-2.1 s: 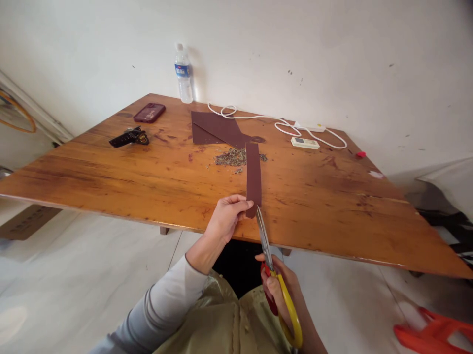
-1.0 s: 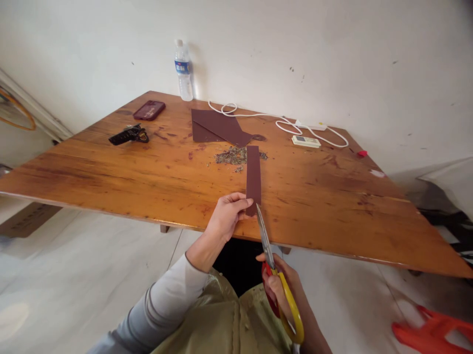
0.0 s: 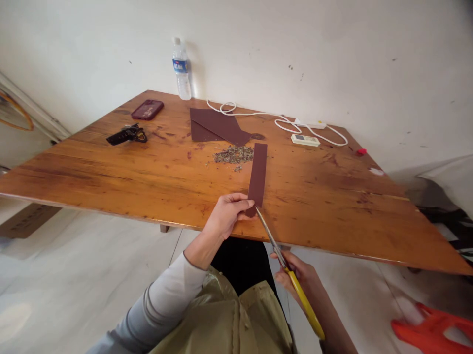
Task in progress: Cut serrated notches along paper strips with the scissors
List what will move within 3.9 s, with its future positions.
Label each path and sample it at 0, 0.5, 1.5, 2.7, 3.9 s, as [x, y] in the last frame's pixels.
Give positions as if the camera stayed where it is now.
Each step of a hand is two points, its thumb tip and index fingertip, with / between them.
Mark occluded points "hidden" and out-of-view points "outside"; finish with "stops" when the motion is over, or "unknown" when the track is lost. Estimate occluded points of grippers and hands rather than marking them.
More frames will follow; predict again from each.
yellow and red handled scissors: [288, 270] [286, 271] [278, 271] [284, 271] [286, 271]
right hand: [270, 270]/[268, 260] [269, 269]/[269, 263] [264, 270]/[258, 260] [271, 273]/[265, 258] [270, 272]/[266, 262]

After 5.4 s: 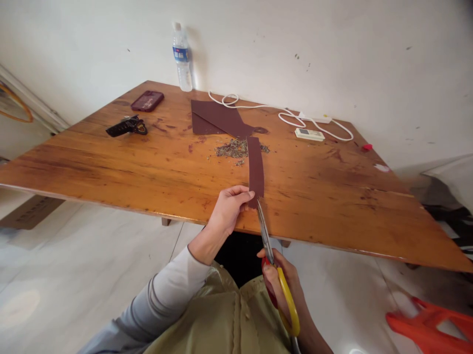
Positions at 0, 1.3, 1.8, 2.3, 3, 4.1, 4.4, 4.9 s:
yellow and red handled scissors: [275, 266] [289, 265] [286, 264] [276, 266] [279, 266] [291, 266] [290, 266] [283, 266]
right hand: [261, 262]/[257, 260] [274, 267]/[271, 256] [271, 265]/[270, 259] [265, 268]/[259, 257] [266, 269]/[263, 260] [277, 267]/[272, 256] [278, 269]/[275, 262] [273, 272]/[263, 256]

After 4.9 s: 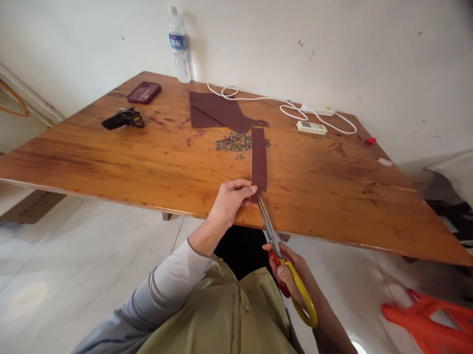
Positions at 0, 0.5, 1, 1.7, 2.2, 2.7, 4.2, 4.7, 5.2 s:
right hand: [272, 265]/[262, 249] [265, 261]/[261, 256] [272, 266]/[264, 252] [273, 262]/[270, 253] [275, 264]/[274, 258] unknown

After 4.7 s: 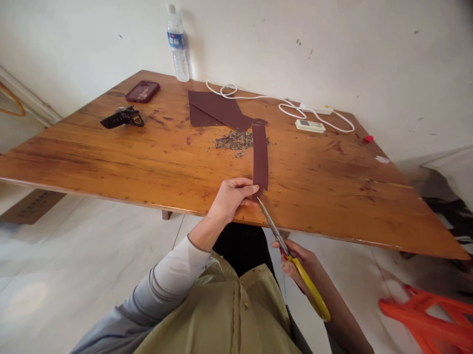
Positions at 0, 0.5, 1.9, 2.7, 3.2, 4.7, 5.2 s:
maroon paper strip: [260, 161] [262, 163] [250, 160] [257, 163] [258, 163] [247, 159] [254, 159]
yellow and red handled scissors: [290, 258] [290, 258] [280, 259] [290, 257] [290, 257] [278, 257] [284, 257]
right hand: [279, 261]/[271, 250] [277, 262]/[275, 255] [267, 260]/[264, 253] [275, 261]/[270, 249] [275, 258]/[273, 253] [266, 261]/[262, 251] [271, 262]/[265, 246]

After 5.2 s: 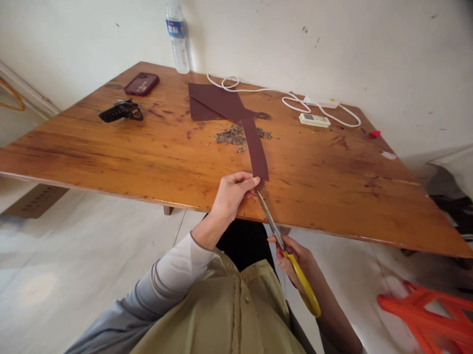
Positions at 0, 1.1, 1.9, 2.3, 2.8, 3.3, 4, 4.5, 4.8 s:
maroon paper strip: [256, 153] [254, 156] [247, 150] [244, 148] [244, 147] [248, 153] [249, 147] stops
yellow and red handled scissors: [286, 253] [285, 254] [273, 253] [273, 253] [271, 254] [281, 254] [291, 250] stops
right hand: [272, 258]/[266, 242] [269, 249]/[268, 246] [261, 253]/[256, 242] [259, 252]/[256, 243] [256, 249]/[255, 246] [269, 256]/[262, 242] [278, 251]/[270, 245] [277, 252]/[276, 251] [277, 249]/[277, 248]

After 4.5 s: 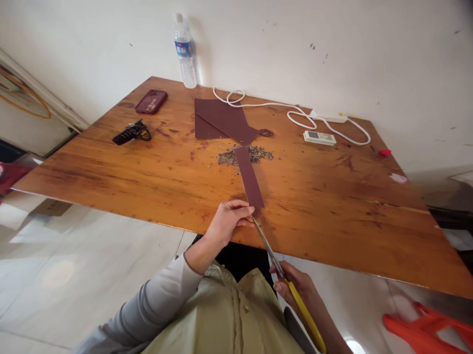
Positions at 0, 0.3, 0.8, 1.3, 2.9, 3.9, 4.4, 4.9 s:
maroon paper strip: [249, 180] [249, 177] [246, 176] [259, 178] [255, 198] [238, 248] [239, 268] [232, 270]
yellow and red handled scissors: [287, 281] [286, 280] [288, 284] [285, 274] [279, 298] hidden hidden hidden
left hand: [260, 208]/[253, 212] [261, 207]/[254, 212] [258, 205]/[249, 210] [260, 211]/[260, 214] [256, 215]/[253, 209] [257, 219]/[247, 220] [264, 233]/[254, 229] [258, 230]/[252, 228]
right hand: [269, 281]/[269, 277] [270, 278]/[270, 274] [279, 287]/[267, 268] [277, 274]/[264, 263] [264, 306]/[262, 278] unknown

